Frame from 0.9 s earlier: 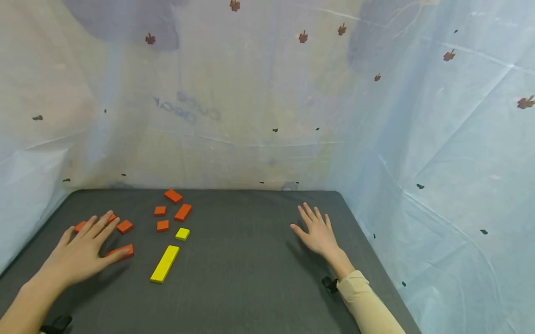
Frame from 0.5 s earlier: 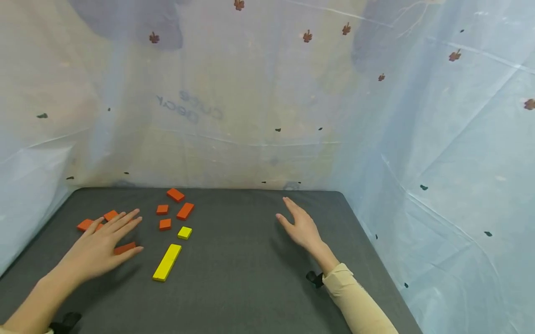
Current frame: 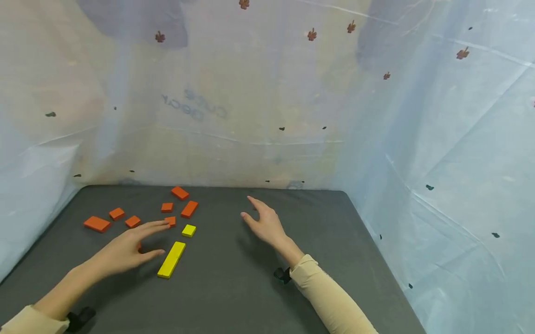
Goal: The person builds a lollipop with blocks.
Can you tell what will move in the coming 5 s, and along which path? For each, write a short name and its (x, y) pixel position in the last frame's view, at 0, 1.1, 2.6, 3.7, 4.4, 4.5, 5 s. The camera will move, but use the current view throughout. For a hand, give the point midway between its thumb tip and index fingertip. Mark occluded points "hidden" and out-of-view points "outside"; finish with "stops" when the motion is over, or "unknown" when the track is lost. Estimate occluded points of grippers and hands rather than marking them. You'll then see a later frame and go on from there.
long yellow block: (171, 260) (173, 260) (179, 254) (239, 267) stops
small yellow square block: (189, 230) (189, 230) (197, 226) (253, 226) (248, 235) (247, 237) (241, 243)
left hand: (163, 242) (170, 265) (177, 260) (236, 272) (237, 275) (237, 274) (232, 277)
right hand: (241, 206) (184, 232) (192, 228) (248, 229) (244, 237) (243, 239) (237, 245)

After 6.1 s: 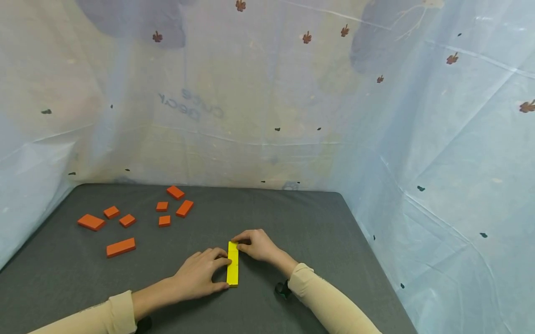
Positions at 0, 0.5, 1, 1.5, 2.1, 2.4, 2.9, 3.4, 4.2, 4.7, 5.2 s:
orange rectangular block: (185, 208) (185, 208) (185, 208) (185, 208) (185, 208) (185, 208) (203, 214) (224, 228) (232, 238) stops
left hand: (226, 277) (211, 251) (188, 218) (183, 210) (180, 212) (180, 213) (194, 218) (216, 233) (224, 242) (225, 243) (212, 233)
right hand: (230, 244) (234, 246) (229, 265) (228, 270) (228, 270) unknown

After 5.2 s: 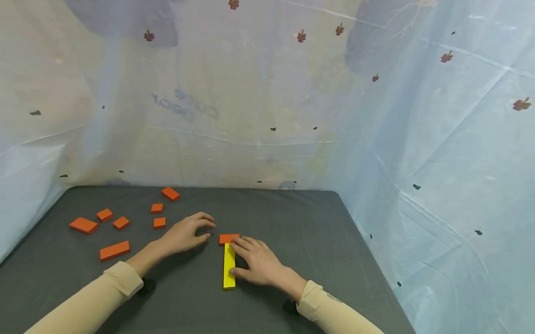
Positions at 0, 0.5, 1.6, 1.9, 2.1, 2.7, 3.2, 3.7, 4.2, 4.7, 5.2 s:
small orange square block: (160, 223) (160, 223) (160, 222) (161, 221) (168, 219) (196, 213) (217, 218) (225, 226) stops
left hand: (208, 234) (171, 220) (158, 225) (159, 223) (165, 220) (193, 215) (214, 220) (222, 228) stops

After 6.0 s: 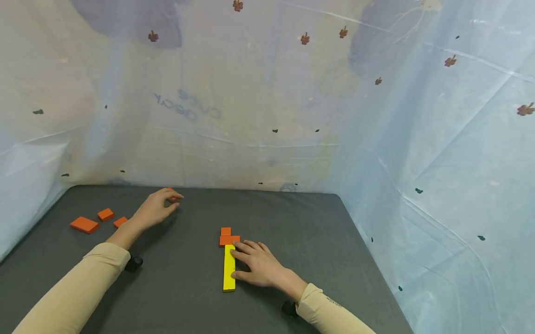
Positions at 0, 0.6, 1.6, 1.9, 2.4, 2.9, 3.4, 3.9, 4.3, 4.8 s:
small orange square block: (158, 208) (158, 208) (161, 208) (171, 207) (196, 207) (220, 214) (233, 223) (237, 229) stops
left hand: (176, 202) (153, 204) (156, 209) (166, 208) (192, 209) (215, 216) (230, 225) (233, 232) stops

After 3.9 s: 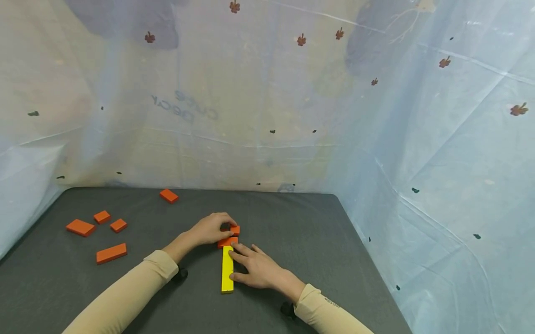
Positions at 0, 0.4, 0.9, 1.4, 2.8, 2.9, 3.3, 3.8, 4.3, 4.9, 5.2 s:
orange rectangular block: (169, 196) (169, 196) (169, 196) (169, 196) (169, 196) (169, 196) (169, 196) (169, 195) (170, 195) (176, 195) (184, 195)
left hand: (231, 233) (230, 233) (231, 232) (230, 233) (185, 194) (180, 192) (170, 191) (168, 194) (168, 196) (173, 196) (182, 198)

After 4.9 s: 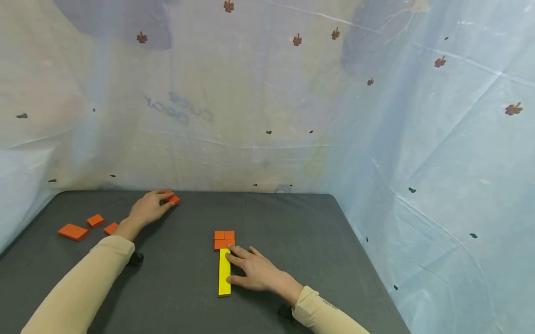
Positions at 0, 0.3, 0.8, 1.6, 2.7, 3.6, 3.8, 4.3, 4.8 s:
orange rectangular block: (171, 198) (180, 197) (195, 211) (206, 229) hidden (209, 232) stops
left hand: (169, 199) (178, 201) (190, 216) (203, 233) unknown

